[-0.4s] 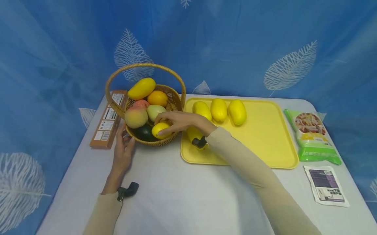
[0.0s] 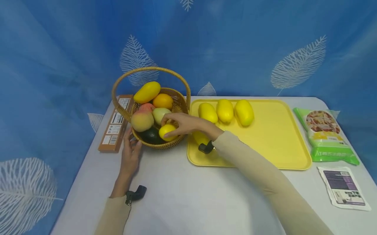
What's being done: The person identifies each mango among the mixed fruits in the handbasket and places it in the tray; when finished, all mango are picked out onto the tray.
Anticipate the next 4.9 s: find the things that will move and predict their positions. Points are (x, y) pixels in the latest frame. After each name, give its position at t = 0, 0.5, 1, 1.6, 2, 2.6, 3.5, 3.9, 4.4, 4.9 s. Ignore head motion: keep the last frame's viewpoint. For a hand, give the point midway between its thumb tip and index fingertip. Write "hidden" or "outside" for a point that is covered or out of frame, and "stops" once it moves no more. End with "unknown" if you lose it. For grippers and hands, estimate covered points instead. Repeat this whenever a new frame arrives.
yellow mango: (168, 131) (170, 130) (177, 121) (200, 120) (220, 123) (226, 133) (226, 136) (226, 136) (225, 138) (224, 130)
right hand: (163, 132) (165, 131) (174, 123) (200, 127) (218, 132) (226, 142) (226, 144) (225, 144) (223, 145) (214, 139)

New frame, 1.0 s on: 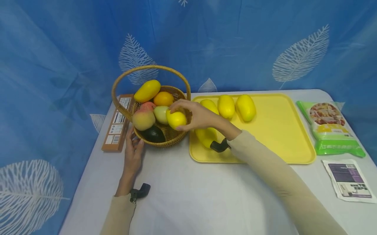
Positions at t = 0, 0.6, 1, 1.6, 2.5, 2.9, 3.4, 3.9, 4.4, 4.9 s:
yellow mango: (176, 119) (199, 118) (220, 120) (227, 129) (227, 132) (227, 133) (226, 134) (224, 127) stops
right hand: (174, 121) (200, 124) (219, 129) (228, 138) (227, 141) (226, 141) (224, 142) (215, 136) (183, 127) (165, 114)

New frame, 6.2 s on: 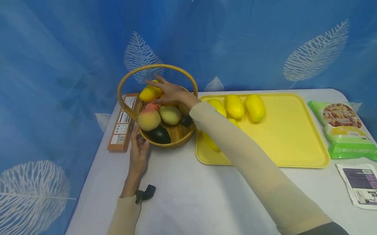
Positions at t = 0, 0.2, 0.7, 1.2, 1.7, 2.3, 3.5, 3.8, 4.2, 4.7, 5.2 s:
yellow mango: (152, 91) (152, 91) (155, 92) (157, 90) (160, 102) (164, 107) (224, 124) (246, 125) (259, 130) (258, 132) (255, 132)
right hand: (148, 92) (149, 94) (152, 96) (153, 95) (157, 105) (160, 109) (221, 131) (244, 129) (258, 132) (257, 135) (254, 134)

